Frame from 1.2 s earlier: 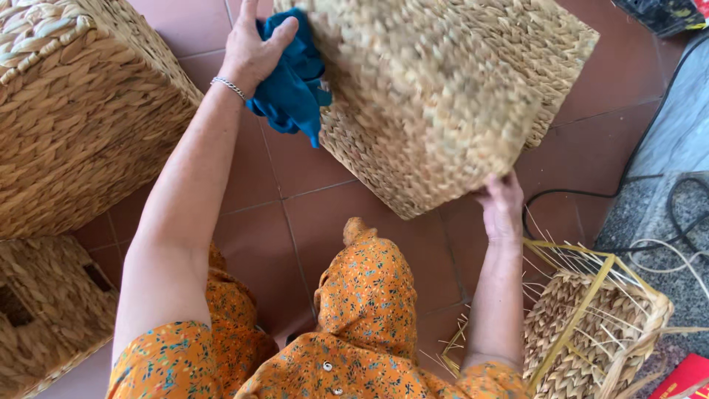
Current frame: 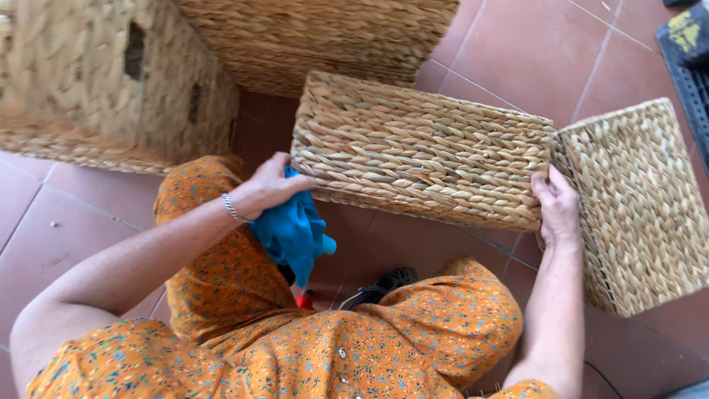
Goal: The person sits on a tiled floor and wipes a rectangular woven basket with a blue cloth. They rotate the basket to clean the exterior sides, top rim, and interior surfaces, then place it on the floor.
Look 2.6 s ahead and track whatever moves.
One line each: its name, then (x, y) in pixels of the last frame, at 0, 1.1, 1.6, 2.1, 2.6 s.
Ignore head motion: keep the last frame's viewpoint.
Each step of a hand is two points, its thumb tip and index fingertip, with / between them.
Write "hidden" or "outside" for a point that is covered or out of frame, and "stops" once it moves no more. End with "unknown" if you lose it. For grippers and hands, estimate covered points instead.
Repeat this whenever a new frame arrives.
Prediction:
rectangular woven basket: (423, 151) (412, 165) (420, 177) (413, 162) (431, 143)
blue cloth: (292, 231) (506, 173) (375, 159) (521, 146) (325, 143)
left hand: (316, 182)/(299, 161) (334, 138)/(304, 104) (304, 153)/(306, 139) (323, 147)/(309, 127) (315, 117)/(314, 104)
right hand: (534, 178)/(539, 162) (494, 171)/(553, 157) (371, 194)/(373, 166) (503, 159)/(521, 131) (314, 174)/(313, 149)

